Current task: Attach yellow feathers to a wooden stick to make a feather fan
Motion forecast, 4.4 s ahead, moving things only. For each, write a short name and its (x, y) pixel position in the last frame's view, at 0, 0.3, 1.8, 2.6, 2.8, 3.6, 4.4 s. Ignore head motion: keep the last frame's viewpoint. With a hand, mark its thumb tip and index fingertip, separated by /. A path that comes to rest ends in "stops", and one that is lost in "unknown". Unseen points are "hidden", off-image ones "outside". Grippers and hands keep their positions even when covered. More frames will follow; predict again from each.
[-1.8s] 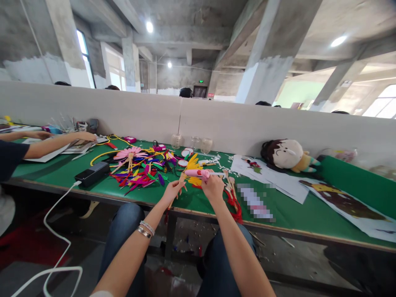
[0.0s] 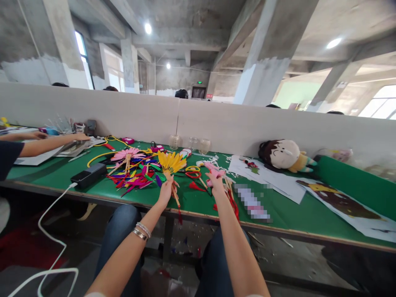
yellow feather fan with wooden handle: (170, 172) (169, 172) (192, 151) (191, 151) (190, 150) (184, 151) (180, 152)
left hand: (175, 176)/(177, 186) (174, 175)/(177, 186) (180, 185)/(184, 180) (172, 185)/(175, 169) (170, 184)/(170, 167) (140, 162)/(138, 157) (135, 161)/(132, 157)

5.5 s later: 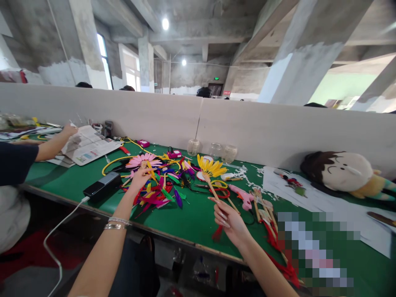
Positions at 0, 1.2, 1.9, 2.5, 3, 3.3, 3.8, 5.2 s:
yellow feather fan with wooden handle: (207, 176) (208, 179) (219, 168) (205, 161) (218, 169) (219, 170) (218, 170) (197, 171)
single yellow feather: (151, 172) (190, 198) hidden hidden (175, 187) (178, 183) hidden (172, 157)
left hand: (152, 175)/(154, 169) (188, 197)/(193, 192) (176, 184)/(177, 177) (166, 176)/(157, 166) (173, 177)/(167, 166) (183, 180)/(183, 179) (187, 186)/(186, 188) (183, 163)/(180, 164)
right hand: (216, 202)/(211, 199) (201, 207)/(199, 212) (212, 201)/(209, 207) (188, 188)/(188, 194) (201, 191)/(198, 196) (204, 193)/(201, 199) (208, 200)/(205, 206) (206, 201)/(197, 203)

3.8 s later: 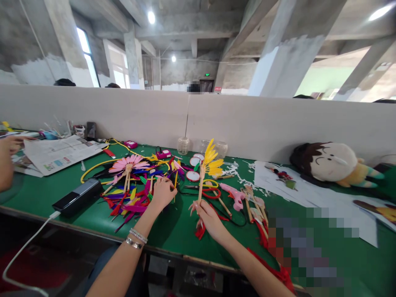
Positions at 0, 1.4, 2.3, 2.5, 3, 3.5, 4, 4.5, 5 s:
yellow feather fan with wooden handle: (205, 169) (182, 172) (179, 172) (179, 172) (178, 173) (176, 174) stops
left hand: (175, 188)/(174, 190) (166, 165)/(164, 165) (167, 165)/(164, 165) (166, 165)/(164, 165) (167, 165)/(164, 165) (166, 164)/(164, 166) (167, 167)/(164, 175) (168, 169)/(170, 168) (168, 169)/(168, 170)
right hand: (195, 203)/(192, 210) (191, 206)/(183, 208) (190, 208)/(186, 214) (190, 208)/(187, 212) (191, 208)/(187, 212) (190, 209)/(186, 214) (191, 209)/(186, 214) (190, 211)/(188, 218) (190, 213)/(190, 220)

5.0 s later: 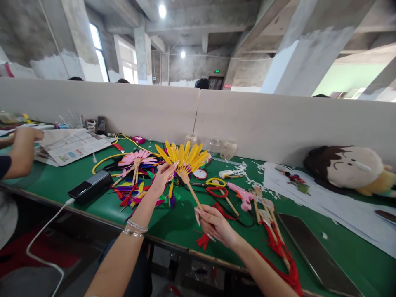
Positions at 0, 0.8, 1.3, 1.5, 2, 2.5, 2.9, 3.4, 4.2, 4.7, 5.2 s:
left hand: (177, 165)/(177, 167) (175, 167)/(178, 166) (176, 167)/(177, 168) (176, 167)/(176, 168) (176, 166)/(176, 170) (174, 165)/(172, 173) (176, 166)/(177, 164) (177, 166)/(178, 164) (177, 166)/(178, 166) (172, 166)/(169, 180) (173, 166)/(170, 179)
right hand: (198, 211)/(198, 217) (198, 212)/(197, 220) (199, 212)/(195, 218) (199, 212)/(196, 217) (199, 210)/(196, 216) (200, 210)/(196, 216) (200, 211)/(195, 216) (200, 213)/(193, 216) stops

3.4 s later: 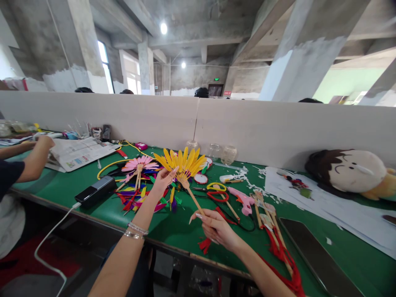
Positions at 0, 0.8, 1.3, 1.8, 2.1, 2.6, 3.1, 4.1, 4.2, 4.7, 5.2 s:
yellow feather fan with wooden handle: (183, 176) (182, 177) (181, 176) (181, 176) (179, 178) (178, 178) (176, 178) (207, 168) (210, 167) stops
left hand: (177, 170)/(178, 169) (177, 170)/(178, 170) (173, 170)/(170, 183) (173, 170)/(170, 182) (172, 170)/(171, 185) (172, 169)/(178, 169) (171, 170)/(176, 171) (176, 187)/(175, 189) (170, 182)/(170, 186) (170, 183)/(170, 171) (165, 178)/(171, 164)
right hand: (199, 215)/(193, 219) (199, 213)/(193, 218) (199, 211)/(192, 214) (198, 212)/(192, 216) (197, 213)/(191, 218) (197, 213)/(192, 219) (195, 212)/(189, 218) (202, 197)/(199, 200) (205, 197)/(202, 198) (209, 202)/(205, 204) (209, 204)/(205, 206)

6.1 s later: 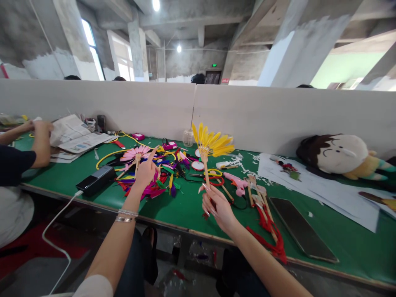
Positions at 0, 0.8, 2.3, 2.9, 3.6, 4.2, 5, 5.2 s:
left hand: (153, 164)/(155, 149) (171, 192)/(164, 184) (152, 181)/(154, 177) (146, 167)/(144, 160) (138, 194)/(137, 186) (139, 170)/(138, 167) (156, 151)/(159, 149) (158, 154)/(160, 151)

